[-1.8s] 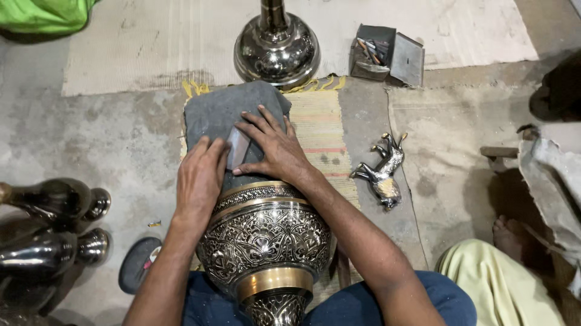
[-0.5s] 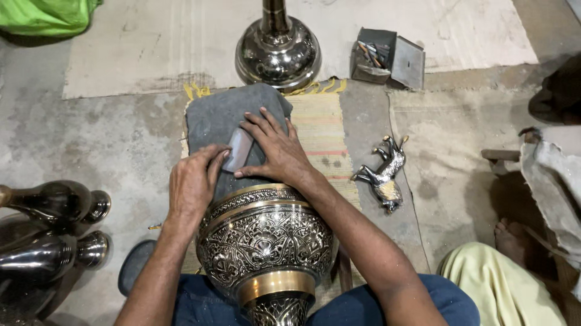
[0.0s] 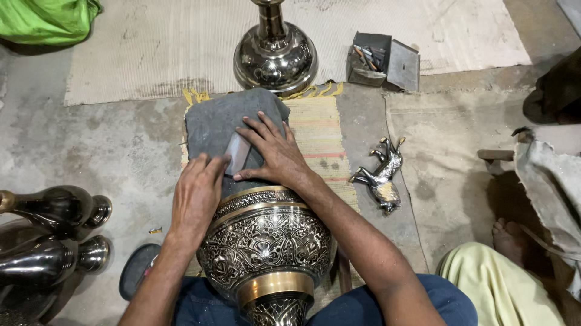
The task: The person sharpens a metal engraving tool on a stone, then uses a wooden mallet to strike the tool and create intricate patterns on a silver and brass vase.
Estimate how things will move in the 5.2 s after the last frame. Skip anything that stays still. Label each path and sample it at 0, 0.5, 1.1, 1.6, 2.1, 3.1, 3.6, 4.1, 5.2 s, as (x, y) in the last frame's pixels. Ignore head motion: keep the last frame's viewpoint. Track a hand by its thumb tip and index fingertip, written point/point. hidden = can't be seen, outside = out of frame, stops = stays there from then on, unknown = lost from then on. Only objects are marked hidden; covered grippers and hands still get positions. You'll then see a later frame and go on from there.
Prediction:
left hand: (218, 173)/(223, 161) (216, 178)/(219, 166) (219, 167)/(221, 158) (221, 162)/(221, 154) (218, 171)/(216, 167) (220, 167)/(220, 158) (218, 171)/(219, 163) (220, 160)/(219, 155) (218, 165)/(217, 159)

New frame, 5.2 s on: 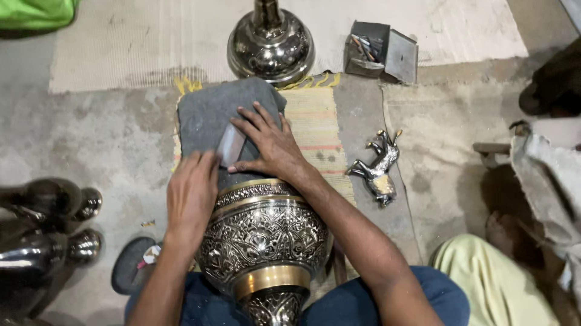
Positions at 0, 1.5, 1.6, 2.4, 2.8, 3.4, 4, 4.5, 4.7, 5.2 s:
small metal engraving chisel: hidden (220, 170) (220, 165) hidden hidden hidden hidden (221, 148) (215, 169) (221, 158)

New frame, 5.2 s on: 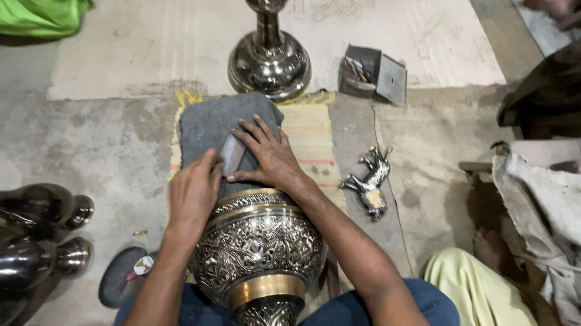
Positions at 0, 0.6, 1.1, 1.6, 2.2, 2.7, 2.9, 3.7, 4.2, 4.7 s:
engraved silver and brass vase: (260, 260) (260, 260) (260, 260) (260, 260) (277, 277) (281, 262) stops
small metal engraving chisel: (220, 164) (218, 164) (216, 173) (217, 318) outside (263, 306) (283, 289) (319, 287) stops
wooden mallet stick: (331, 275) (331, 275) (331, 275) (331, 275) (331, 275) (331, 275) (331, 275) (359, 254) (338, 250) (338, 248)
left hand: (220, 166)/(215, 161) (218, 165)/(216, 160) (220, 177)/(215, 171) outside/(225, 312) outside/(230, 320) (274, 309)/(274, 290) (296, 298)/(295, 278) (319, 302)/(324, 278) (320, 300)/(320, 276) (317, 298)/(317, 276)
right hand: (231, 186)/(234, 131) (231, 185)/(233, 131) (231, 188)/(233, 133) (344, 254)/(345, 243) outside (336, 294)/(336, 291) (344, 241)/(354, 228) (359, 276)/(385, 254) (355, 271)/(361, 246) (354, 261)/(357, 249)

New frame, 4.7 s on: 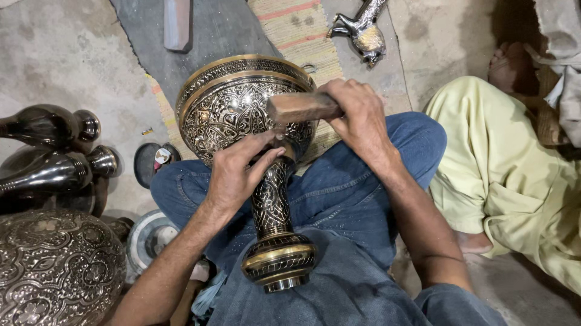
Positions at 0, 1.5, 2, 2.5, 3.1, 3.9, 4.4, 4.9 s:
small metal engraving chisel: (276, 141) (253, 148) (257, 142) (263, 143) (261, 141) (256, 149) (253, 151) (250, 152)
wooden mallet stick: (318, 106) (317, 113) (300, 106) (307, 104) (309, 101) (306, 121) (304, 124) (306, 117)
left hand: (279, 156)/(275, 135) (265, 153)/(259, 133) (267, 154)/(257, 139) (270, 154)/(262, 135) (269, 155)/(262, 138) (270, 154)/(264, 140) (268, 155)/(260, 136) (260, 155)/(249, 140)
right hand: (322, 113)/(322, 98) (322, 126)/(323, 103) (310, 120)/(298, 90) (315, 112)/(310, 88) (316, 114)/(317, 98) (324, 126)/(316, 104) (323, 133)/(319, 103) (323, 121)/(312, 102)

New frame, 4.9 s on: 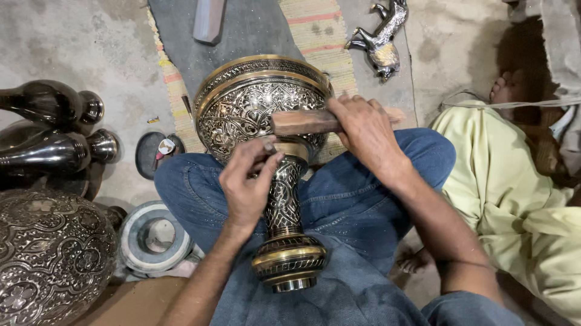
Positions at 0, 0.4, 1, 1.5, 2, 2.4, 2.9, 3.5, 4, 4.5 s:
wooden mallet stick: (331, 120) (333, 91) (320, 85) (326, 77) (318, 84) (322, 89) (326, 108) (317, 92) (307, 98) (310, 99)
left hand: (277, 153)/(269, 136) (276, 154)/(266, 136) (278, 156)/(267, 138) (277, 154)/(266, 136) (279, 152)/(269, 135) (279, 153)/(268, 135) (273, 157)/(259, 136) (274, 158)/(259, 142) (274, 158)/(262, 142) (273, 157)/(258, 138)
right hand: (340, 127)/(333, 108) (334, 92)/(332, 76) (325, 104)/(325, 82) (332, 105)/(325, 88) (332, 108)/(329, 92) (337, 117)/(327, 90) (336, 115)/(329, 96) (320, 107)/(307, 78) (327, 108)/(318, 85) (324, 112)/(319, 91)

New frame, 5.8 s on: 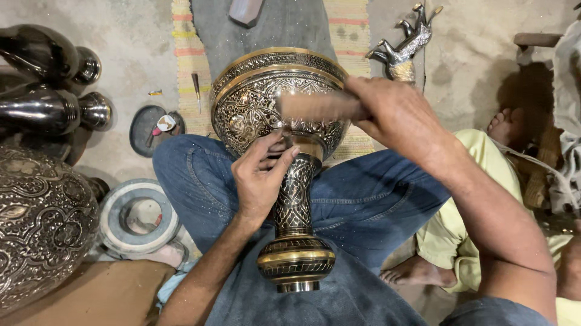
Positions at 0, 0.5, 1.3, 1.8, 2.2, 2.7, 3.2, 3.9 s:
wooden mallet stick: (341, 105) (351, 110) (346, 109) (349, 72) (369, 55) (344, 93) (343, 89) (341, 105)
right hand: (355, 119)/(351, 94) (355, 116)/(350, 92) (350, 107)/(356, 93) (353, 100)/(358, 80) (357, 100)/(356, 81) (353, 112)/(355, 95) (351, 118)/(348, 100) (352, 123)/(347, 94)

